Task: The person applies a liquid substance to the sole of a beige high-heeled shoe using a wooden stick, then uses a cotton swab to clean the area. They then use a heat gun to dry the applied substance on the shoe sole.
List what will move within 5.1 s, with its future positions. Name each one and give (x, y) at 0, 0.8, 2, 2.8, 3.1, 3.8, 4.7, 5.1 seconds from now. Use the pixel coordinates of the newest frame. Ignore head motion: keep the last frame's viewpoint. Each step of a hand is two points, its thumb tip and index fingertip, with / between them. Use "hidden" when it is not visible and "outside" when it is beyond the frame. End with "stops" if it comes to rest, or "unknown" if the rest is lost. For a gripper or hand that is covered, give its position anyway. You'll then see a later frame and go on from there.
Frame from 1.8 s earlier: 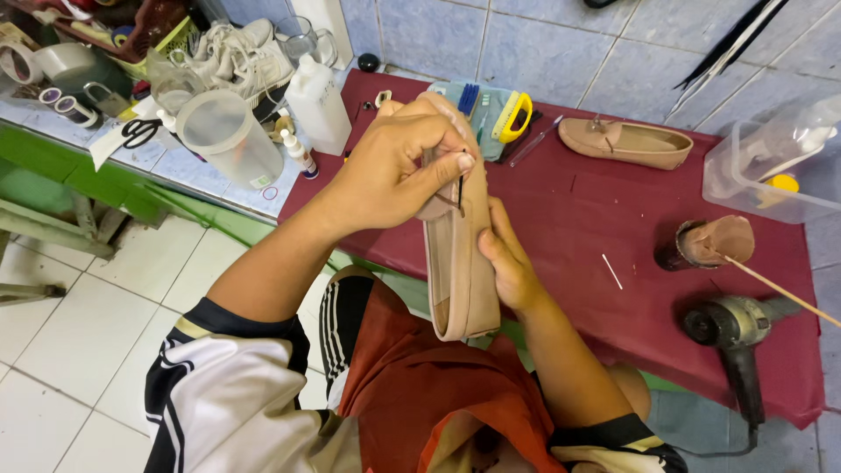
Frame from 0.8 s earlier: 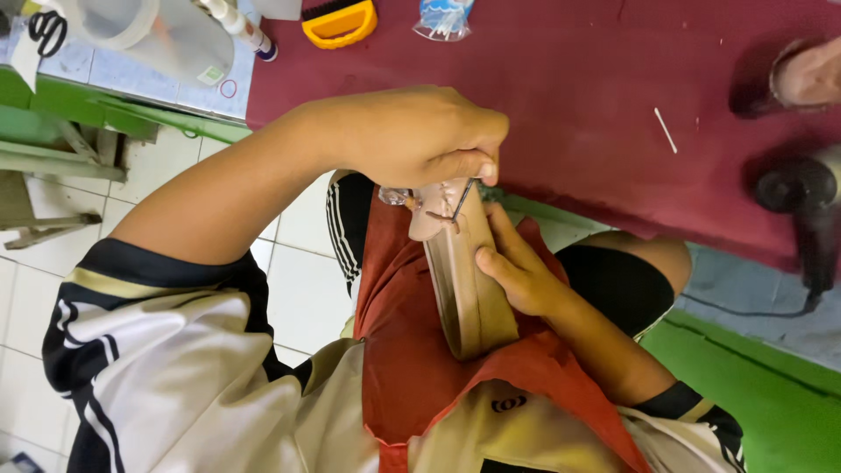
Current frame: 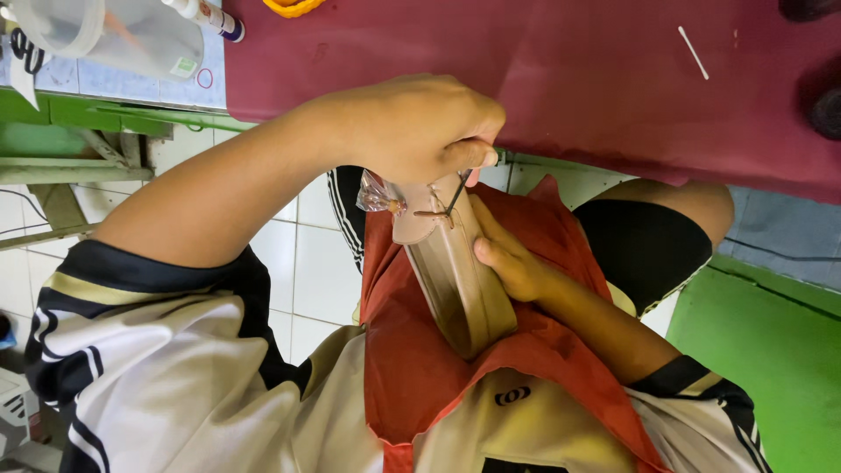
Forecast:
beige loafer with bow: (444, 250) (453, 252) (460, 233) (446, 235) (448, 243) (469, 238) (488, 244) (482, 243)
thin black metal pin: (457, 193) (464, 199) (466, 179) (469, 177) (479, 180) (497, 181) (505, 192) (504, 198)
left hand: (492, 163)/(461, 164) (498, 164)/(475, 166) (502, 146)/(471, 155) (484, 152)/(478, 160) (509, 158)/(491, 169) (525, 155)/(509, 160) (560, 198)/(533, 154) (539, 189)/(502, 170)
right hand: (479, 246)/(441, 206) (507, 245)/(451, 196) (631, 152)/(634, 145) (463, 298)/(453, 177) (464, 304)/(449, 191) (537, 272)/(474, 187) (509, 198)/(516, 215) (509, 197)/(523, 208)

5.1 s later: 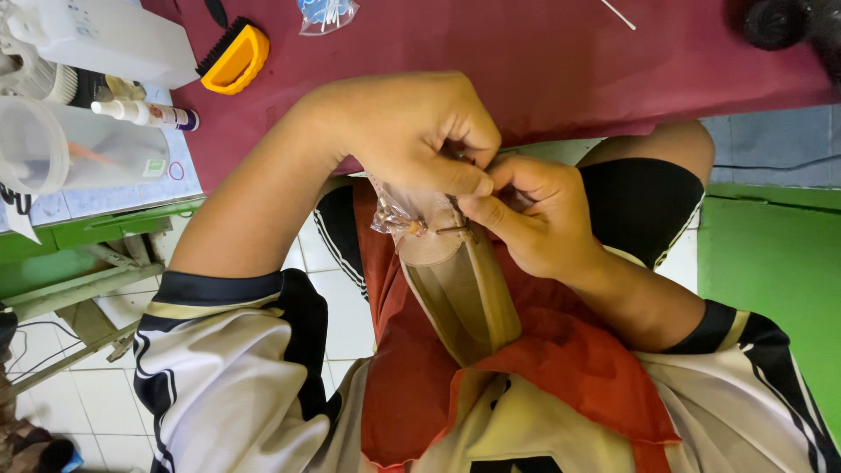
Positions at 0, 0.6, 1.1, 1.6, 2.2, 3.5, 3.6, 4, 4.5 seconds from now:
beige loafer with bow: (449, 260) (454, 263) (453, 263) (455, 268) (444, 268) (479, 244) (477, 241) (477, 234) (471, 237)
thin black metal pin: (459, 210) (469, 210) (461, 219) (466, 232) (450, 231) (471, 192) stops
left hand: (487, 193)/(447, 186) (489, 189)/(461, 203) (497, 227)/(467, 210) (485, 230)/(469, 222) (472, 228)/(447, 214) (484, 187)/(461, 179) stops
right hand: (465, 207)/(483, 213) (500, 237)/(490, 209) (474, 221)/(485, 235) (508, 234)/(517, 240) (458, 344)/(486, 246) outside outside outside outside

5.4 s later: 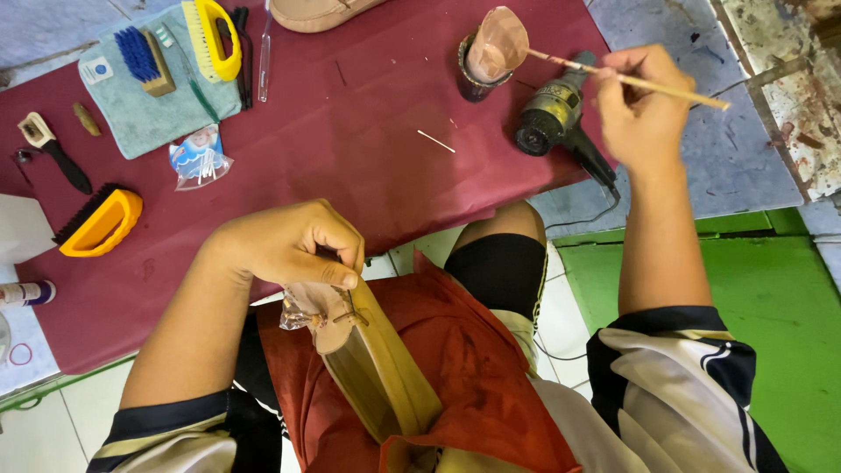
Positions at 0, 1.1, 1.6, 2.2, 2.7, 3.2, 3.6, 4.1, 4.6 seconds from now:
beige loafer with bow: (364, 344) (320, 375) (301, 386) (305, 387) (311, 386) (318, 385) (325, 378) (352, 363) (360, 360)
thin black metal pin: (351, 301) (304, 336) (284, 362) (293, 365) (299, 364) (304, 363) (309, 358) (333, 347) (341, 345)
long wooden stick brush: (626, 80) (504, 345) (452, 412) (453, 414) (455, 419) (468, 436) (495, 456) outside outside
left hand: (360, 293)/(342, 290) (316, 327)/(302, 322) (286, 354)/(275, 352) (300, 354)/(278, 353) (311, 355)/(283, 357) (311, 352)/(285, 353) (317, 349)/(285, 349) (335, 338)/(302, 336) (344, 336)/(310, 335)
right hand: (607, 70)/(604, 79) (582, 372)/(577, 374) (536, 448)/(494, 409) outside/(516, 448) outside/(505, 447) outside/(512, 436) outside/(558, 470) outside (635, 467)/(581, 461)

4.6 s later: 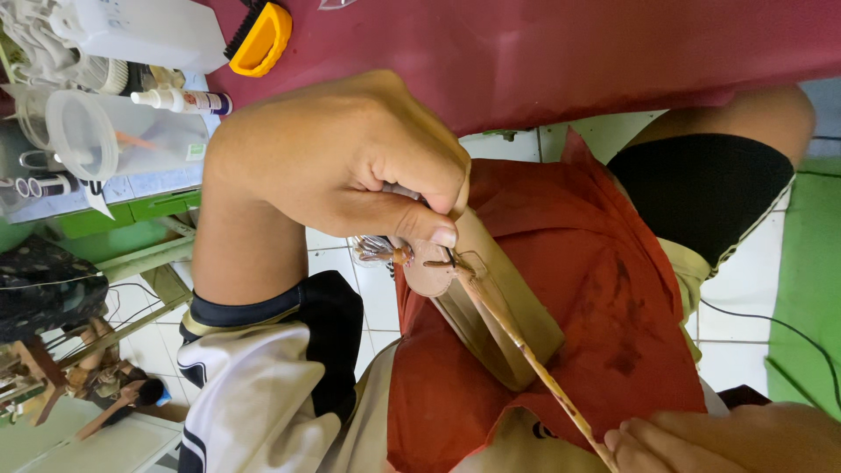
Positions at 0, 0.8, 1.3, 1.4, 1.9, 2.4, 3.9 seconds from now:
beige loafer with bow: (470, 282) (469, 292) (465, 293) (461, 294) (454, 295) stops
thin black metal pin: (451, 255) (446, 263) (443, 266) (439, 268) (433, 269) (431, 265) (424, 272)
long wooden stick brush: (559, 393) (576, 392) (578, 386) (582, 393) (583, 388) (580, 378) (598, 358)
left hand: (456, 249)/(417, 229) (448, 259)/(414, 240) (442, 258)/(408, 242) (439, 261)/(404, 242) (435, 262)/(403, 240) (430, 257)/(398, 238) (418, 268)/(388, 246)
right hand: outside/(703, 433) outside/(647, 467) outside/(656, 457) (686, 472)/(661, 463) (675, 462)/(663, 466) outside/(662, 465) (691, 463)/(690, 448)

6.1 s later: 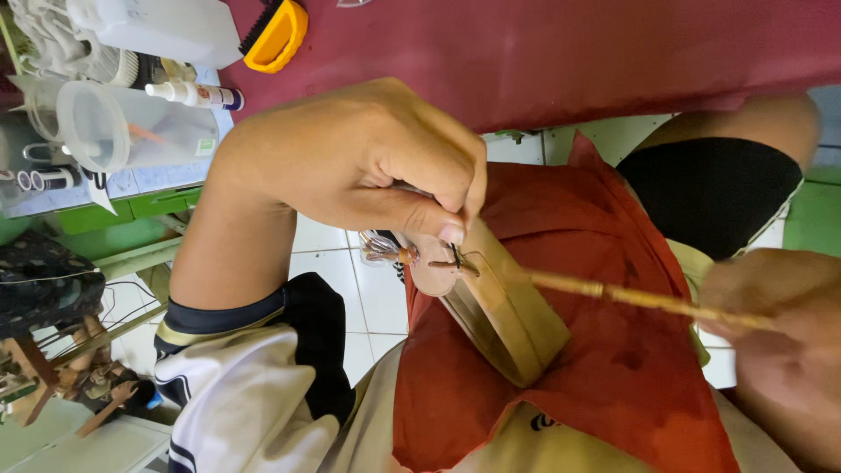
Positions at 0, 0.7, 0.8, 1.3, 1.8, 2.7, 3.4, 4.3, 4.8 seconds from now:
beige loafer with bow: (476, 282) (470, 291) (468, 292) (466, 294) (472, 296) (463, 291) (464, 287) (463, 283) (456, 281)
thin black metal pin: (455, 254) (450, 267) (450, 271) (457, 275) (477, 266) (468, 251) (477, 251) (473, 240) (457, 236)
long wooden stick brush: hidden (537, 280) (534, 276) (536, 291) (544, 297) (540, 300) (542, 297) (546, 287) outside
left hand: (465, 242)/(435, 233) (457, 257)/(417, 241) (455, 263)/(422, 248) (485, 267)/(426, 235) (505, 253)/(446, 216) (496, 222)/(456, 205) (523, 247)/(477, 220) (526, 222)/(470, 204) (500, 218)/(447, 212)

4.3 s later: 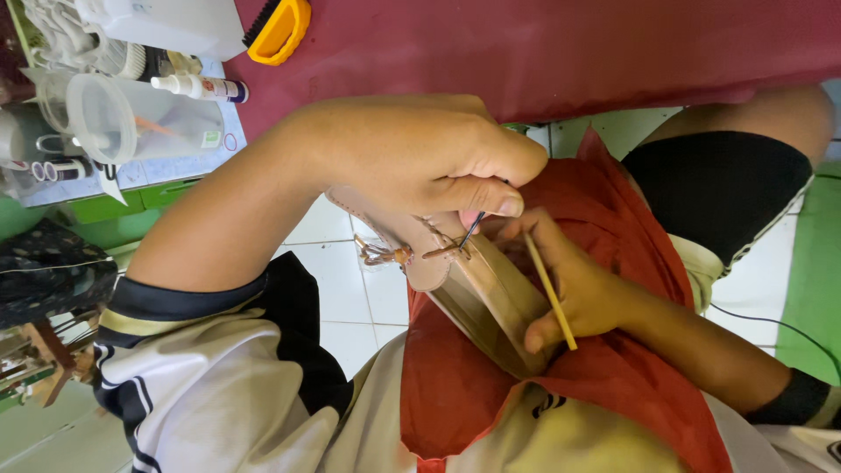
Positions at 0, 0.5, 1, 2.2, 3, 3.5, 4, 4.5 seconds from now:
beige loafer with bow: (461, 273) (453, 271) (433, 270) (443, 270) (449, 282) (443, 295) (450, 306) (448, 310)
thin black metal pin: (470, 230) (455, 227) (425, 232) (443, 223) (447, 232) (444, 254) (450, 274) (454, 279)
long wooden stick brush: (545, 279) outside hidden hidden hidden hidden hidden hidden
white cotton swab: hidden outside hidden hidden (628, 183) (538, 310) (486, 318) (475, 321)
left hand: (523, 212)/(467, 194) (499, 209)/(445, 202) (470, 217)/(408, 195) (491, 198)/(426, 185) (494, 216)/(437, 201) (496, 238)/(446, 224) (506, 267)/(461, 239) (515, 269)/(462, 240)
right hand: (533, 354)/(508, 254) outside outside outside (625, 219)/(621, 186) (564, 314)/(556, 306) (517, 343)/(521, 324) (503, 345)/(513, 335)

